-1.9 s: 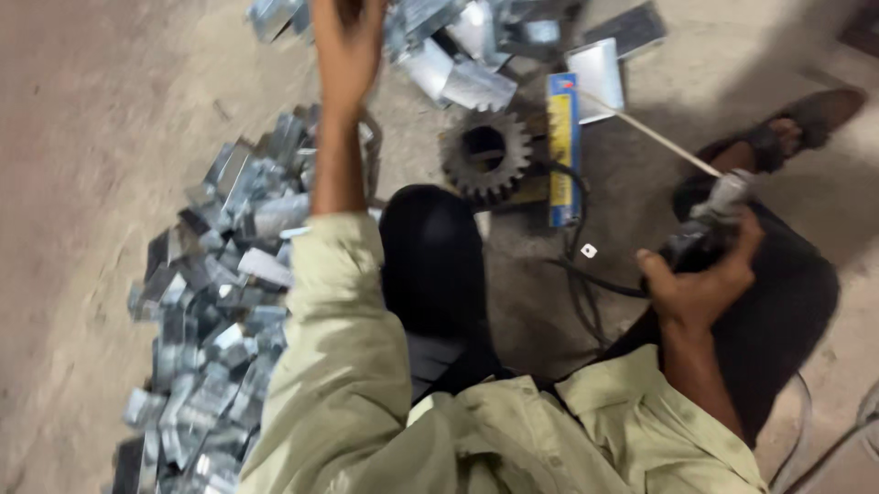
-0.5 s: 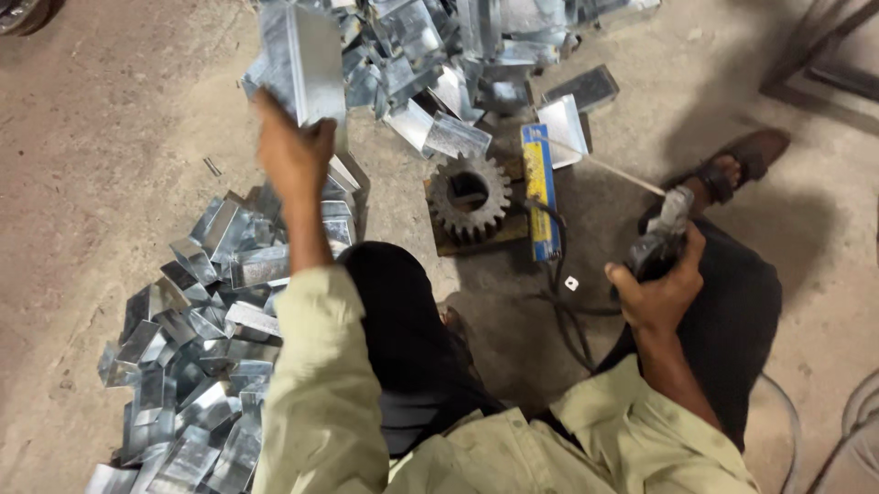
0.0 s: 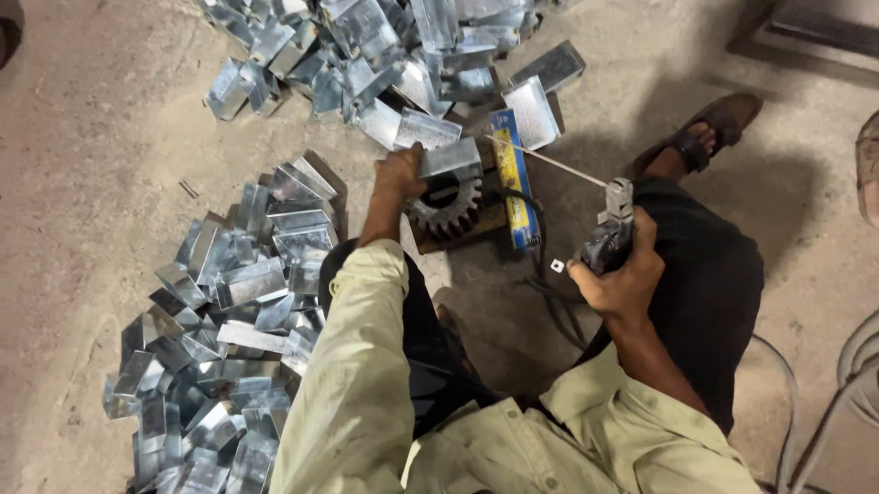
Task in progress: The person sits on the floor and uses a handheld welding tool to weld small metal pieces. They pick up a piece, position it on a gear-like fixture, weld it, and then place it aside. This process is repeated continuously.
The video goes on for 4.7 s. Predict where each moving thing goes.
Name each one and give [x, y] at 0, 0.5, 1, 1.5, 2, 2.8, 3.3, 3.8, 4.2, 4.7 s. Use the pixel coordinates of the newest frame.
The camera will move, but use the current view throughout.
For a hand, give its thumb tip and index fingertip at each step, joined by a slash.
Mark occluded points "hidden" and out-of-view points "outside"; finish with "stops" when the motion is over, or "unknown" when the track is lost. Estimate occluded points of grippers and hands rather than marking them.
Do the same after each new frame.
welding electrode holder with rod: [613, 233] [599, 240] [602, 238] [598, 242] [601, 237] [643, 229] [612, 237] [601, 241] stops
left hand: [424, 182]/[422, 151] [422, 166]/[419, 125] [398, 160]/[397, 133] [398, 158]/[398, 137] [398, 159]/[401, 137] [459, 200]/[436, 157] [436, 159]/[428, 153] [428, 153]/[420, 163] [349, 154]/[348, 152] [355, 160]/[352, 158]
right hand: [576, 255]/[628, 206] [570, 259]/[616, 212] [574, 258]/[620, 209] [571, 259]/[614, 214] [566, 259]/[601, 220] [591, 246]/[662, 210] [576, 255]/[629, 210] [571, 263]/[611, 213] stops

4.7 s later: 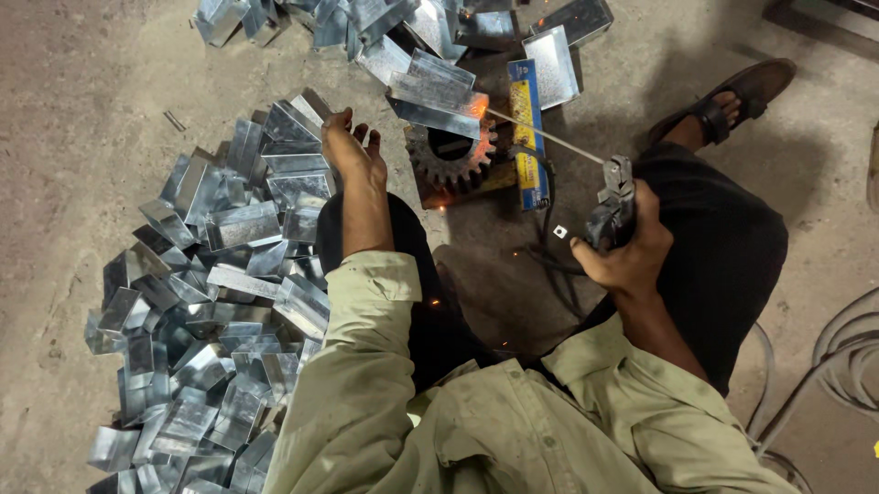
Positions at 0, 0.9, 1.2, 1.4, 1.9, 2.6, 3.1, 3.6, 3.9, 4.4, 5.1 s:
welding electrode holder with rod: [614, 209] [615, 211] [633, 206] [630, 206] [633, 206] [619, 213] [625, 205] [627, 204] [631, 204] [643, 201] [629, 204]
galvanized folded metal piece: [437, 104] [437, 104] [437, 104] [438, 110] [447, 124] [453, 127] [474, 119] [474, 119] [474, 119] [474, 119] [446, 111]
left hand: [344, 114]/[342, 112] [353, 106]/[347, 111] [354, 112]/[353, 112] [387, 110]/[389, 116] [437, 113]/[435, 110] [457, 128]/[468, 107] [430, 113]/[436, 92] [421, 118]/[428, 108] [424, 115]/[429, 102] [399, 100]/[390, 72] [437, 108]/[426, 103]
right hand: [579, 234]/[629, 179] [576, 244]/[621, 191] [585, 232]/[644, 182] [587, 231]/[646, 182] [591, 232]/[650, 182] [583, 234]/[638, 185] [588, 228]/[642, 182] [584, 232]/[636, 185] [586, 233]/[642, 184] [597, 227]/[666, 181] [590, 227]/[646, 182]

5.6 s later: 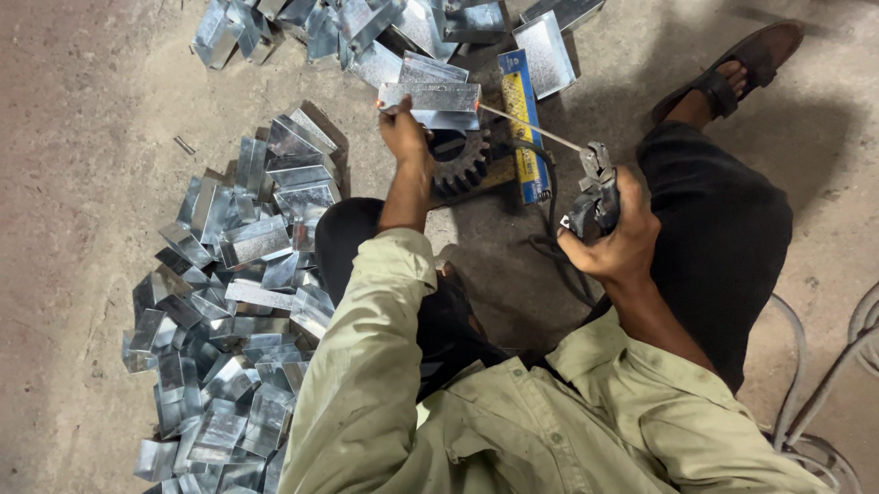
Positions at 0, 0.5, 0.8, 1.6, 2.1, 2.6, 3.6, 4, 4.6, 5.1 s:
welding electrode holder with rod: [596, 198] [595, 193] [594, 194] [641, 169] [648, 158] [545, 217] [648, 171] [600, 176] [535, 171] [548, 176]
galvanized folded metal piece: [430, 104] [429, 107] [428, 108] [422, 109] [422, 101] [418, 104] [412, 102] [418, 101] [427, 96] [423, 97]
left hand: [406, 96]/[401, 107] [371, 96]/[369, 106] [371, 99]/[370, 108] [427, 132]/[433, 107] [428, 133]/[412, 86] [420, 134]/[407, 85] [415, 125]/[400, 78] [420, 103]/[395, 67] [412, 96]/[387, 55] [413, 98]/[388, 56]
right hand: [566, 222]/[610, 168] [567, 220]/[607, 170] [565, 220]/[607, 168] [605, 186]/[653, 152] [620, 168]/[658, 134] [538, 236]/[556, 180] [624, 169]/[665, 136] [568, 194]/[622, 134] [528, 206]/[550, 142] [542, 194]/[576, 145]

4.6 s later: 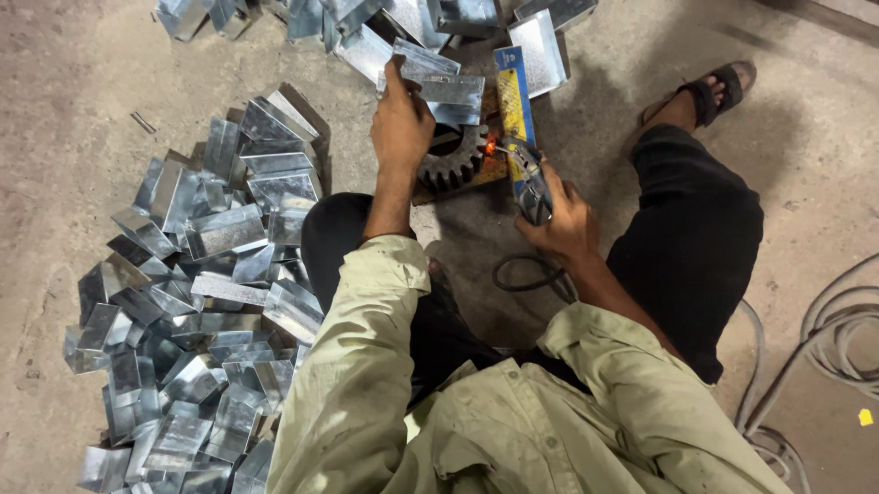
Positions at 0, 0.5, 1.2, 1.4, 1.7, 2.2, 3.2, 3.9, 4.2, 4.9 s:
welding electrode holder with rod: [529, 182] [540, 189] [608, 206] [607, 204] [604, 203] [609, 204] [652, 191] [666, 177] [658, 179] [631, 186]
galvanized folded metal piece: [434, 97] [429, 97] [439, 98] [438, 98] [438, 96] [436, 99] [421, 113] hidden hidden hidden
galvanized folded metal piece: hidden hidden hidden hidden hidden hidden hidden hidden [340, 343] [282, 305]
left hand: [413, 99]/[393, 56] [414, 100]/[394, 57] [413, 92]/[388, 53] [410, 91]/[385, 54] [409, 89]/[384, 53] [413, 87]/[389, 52] [416, 106]/[412, 107] [280, 168]/[268, 152] [349, 347]/[337, 336] [299, 316]/[277, 306]
right hand: [520, 216]/[545, 156] [533, 206]/[570, 160] [576, 230]/[632, 175] [575, 230]/[631, 174] [576, 229]/[627, 172] [571, 233]/[628, 177] [601, 217]/[678, 171] [621, 213]/[694, 161] [620, 206]/[666, 165] [590, 211]/[658, 161]

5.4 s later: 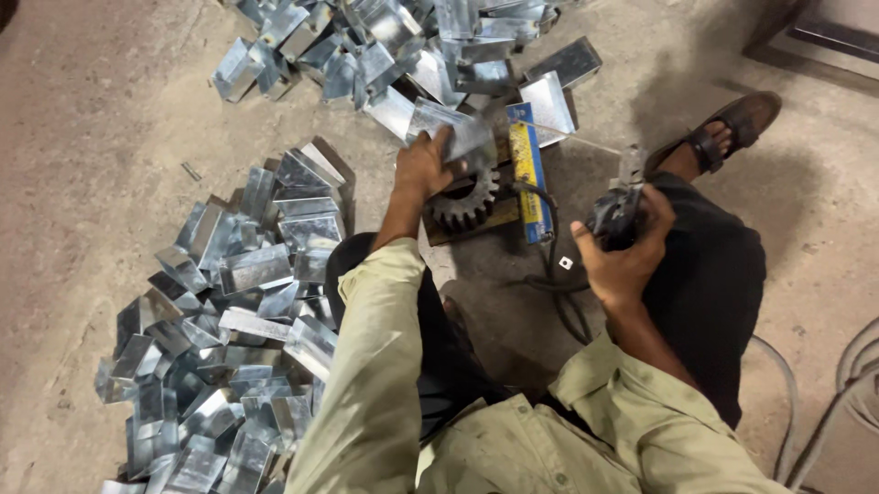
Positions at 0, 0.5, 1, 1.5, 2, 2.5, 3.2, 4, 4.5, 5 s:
welding electrode holder with rod: [622, 206] [609, 205] [598, 210] [596, 209] [599, 207] [615, 204] [599, 212] [593, 217] [596, 212] [595, 210]
galvanized folded metal piece: [450, 139] [460, 143] [457, 148] [457, 148] [457, 148] [457, 148] [436, 149] [438, 138] stops
left hand: [463, 165]/[449, 123] [456, 157]/[439, 104] [421, 139]/[405, 107] [424, 139]/[414, 111] [417, 144]/[405, 110] [453, 156]/[427, 112] [436, 147]/[425, 145] [389, 158]/[387, 163] [388, 154]/[386, 168] [388, 162]/[393, 162]
right hand: [577, 221]/[646, 183] [565, 231]/[630, 192] [563, 235]/[616, 194] [559, 236]/[612, 192] [564, 234]/[618, 193] [571, 232]/[639, 194] [564, 238]/[621, 198] stops

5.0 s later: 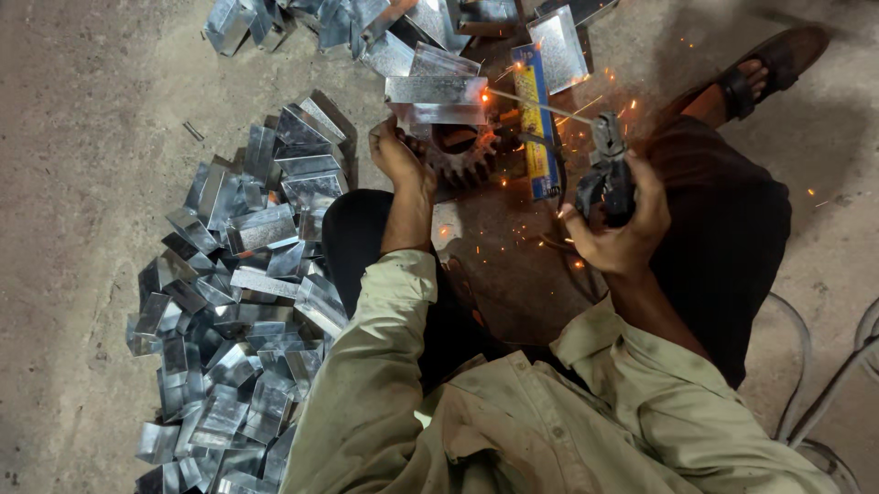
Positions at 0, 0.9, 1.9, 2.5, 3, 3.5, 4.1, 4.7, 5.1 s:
welding electrode holder with rod: [608, 172] [632, 161] [622, 171] [611, 174] [619, 174] [607, 173] [621, 170] [624, 174] [620, 181]
galvanized folded metal piece: [435, 99] [435, 99] [427, 124] [447, 116] [451, 122] [451, 122] [448, 125] [445, 127] [433, 115]
left hand: [388, 122]/[393, 122] [392, 105]/[393, 118] [448, 115]/[453, 96] [453, 95]/[451, 65] [404, 111]/[401, 90] [403, 110]/[398, 95] [396, 108]/[384, 83] [466, 153]/[438, 111] [432, 112]/[423, 110]
right hand: [571, 203]/[631, 156] [580, 192]/[654, 146] [577, 199]/[647, 154] [570, 206]/[634, 159] [572, 201]/[641, 156] [568, 205]/[627, 153] [576, 202]/[642, 156] [580, 202]/[648, 155] [578, 207]/[645, 161]

